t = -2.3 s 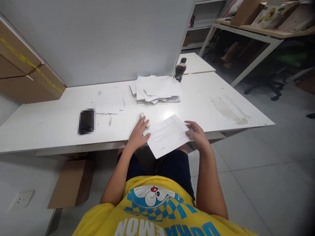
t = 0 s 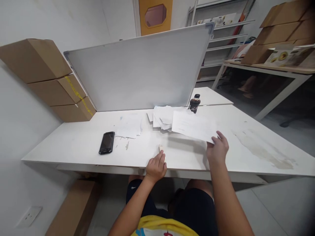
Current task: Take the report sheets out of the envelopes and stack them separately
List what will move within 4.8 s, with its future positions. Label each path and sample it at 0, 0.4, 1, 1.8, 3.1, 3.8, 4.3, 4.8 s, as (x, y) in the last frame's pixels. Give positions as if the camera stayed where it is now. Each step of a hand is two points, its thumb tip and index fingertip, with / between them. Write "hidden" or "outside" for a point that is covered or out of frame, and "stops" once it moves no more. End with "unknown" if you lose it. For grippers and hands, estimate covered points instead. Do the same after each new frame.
printed report sheets: (193, 125) (181, 118) (179, 117) stops
plain white sheets: (128, 126) (128, 126) (128, 126) (128, 126) (134, 125) (134, 125) (134, 125) (137, 125)
left hand: (164, 163)/(166, 153) (165, 164)/(166, 155) (166, 164)/(166, 155) (166, 164)/(167, 154) (137, 135)/(138, 137) (137, 136)/(133, 131) (139, 136)/(133, 131) (136, 135)/(136, 137)
right hand: (211, 137)/(215, 131) (201, 120)/(203, 118) (195, 125)/(195, 123) (194, 126)/(195, 122) (198, 125)/(201, 121) (196, 125)/(199, 123) stops

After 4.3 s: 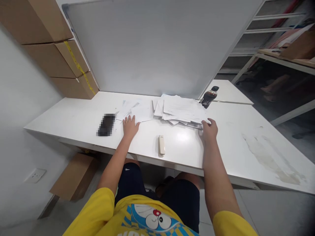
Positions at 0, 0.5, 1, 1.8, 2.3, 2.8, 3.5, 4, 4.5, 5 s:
plain white sheets: (135, 110) (139, 111) (143, 111) (145, 119) (146, 123) (146, 128) (147, 118) (158, 120) (164, 121) (160, 123)
left hand: (138, 123)/(133, 117) (135, 121)/(136, 124) (129, 116)/(129, 120) unknown
right hand: (202, 121)/(206, 118) (203, 121)/(205, 119) (202, 121)/(204, 120) (203, 121)/(204, 120) (203, 120)/(203, 119) (203, 120)/(203, 119) (203, 119)/(203, 119) (207, 118)/(203, 118) stops

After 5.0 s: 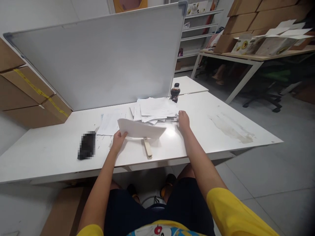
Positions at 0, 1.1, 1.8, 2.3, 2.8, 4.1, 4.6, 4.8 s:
plain white sheets: (141, 129) (140, 120) (154, 135) (191, 182) (178, 180) (177, 177) (174, 174) (175, 170)
left hand: (129, 132)/(129, 130) (130, 131)/(129, 130) (122, 128)/(121, 125) (124, 130)/(123, 126) (133, 151)/(136, 145) (153, 169)/(153, 167) (156, 162)/(157, 165) (155, 165)/(155, 165)
right hand: (180, 111)/(178, 112) (155, 124)/(155, 126) (171, 137)/(167, 131) (188, 164)/(183, 155) (184, 162)/(180, 152) (199, 165)/(195, 160) (176, 202)/(173, 194) (173, 190)/(171, 191)

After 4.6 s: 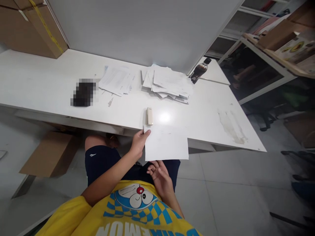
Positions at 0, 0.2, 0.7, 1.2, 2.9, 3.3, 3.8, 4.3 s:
plain white sheets: (166, 144) (169, 141) (170, 130) (169, 129) (170, 80) (173, 84) (177, 82) (177, 82)
printed report sheets: (116, 81) (116, 81) (116, 81) (116, 81) (116, 81) (116, 81) (116, 81) (135, 88)
left hand: (152, 130)/(150, 133) (151, 132)/(149, 133) (153, 125)/(155, 112) (152, 126)/(156, 112) (151, 102)/(154, 104) (150, 103)/(153, 105) (115, 93)/(117, 90) (133, 101)/(138, 103)
right hand: (158, 164)/(156, 158) (159, 155)/(156, 156) (157, 139)/(155, 142) (151, 137)/(149, 142) (164, 81)/(161, 88) (164, 90)/(162, 96) (161, 92)/(159, 99) (144, 95)/(149, 85)

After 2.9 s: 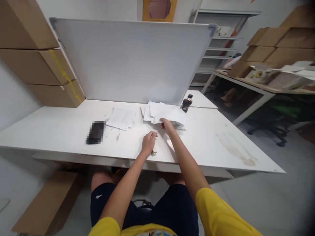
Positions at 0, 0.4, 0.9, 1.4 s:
printed report sheets: (121, 118) (121, 118) (124, 119) (140, 123)
left hand: (155, 133)/(158, 135) (154, 134)/(157, 135) (124, 128)/(125, 125) (139, 133)/(143, 134)
right hand: (163, 115)/(161, 120) (164, 121)/(163, 126) (162, 123)/(162, 129) (148, 127)/(151, 118)

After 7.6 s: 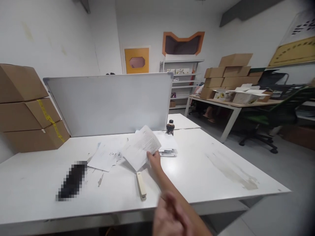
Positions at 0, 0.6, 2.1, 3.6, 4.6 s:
printed report sheets: (141, 148) (174, 211) (178, 177) (167, 193) (160, 144)
right hand: (147, 152)/(150, 144) (195, 204)/(195, 187) (187, 176)/(185, 170) (184, 182)/(180, 177) (175, 146)/(177, 143)

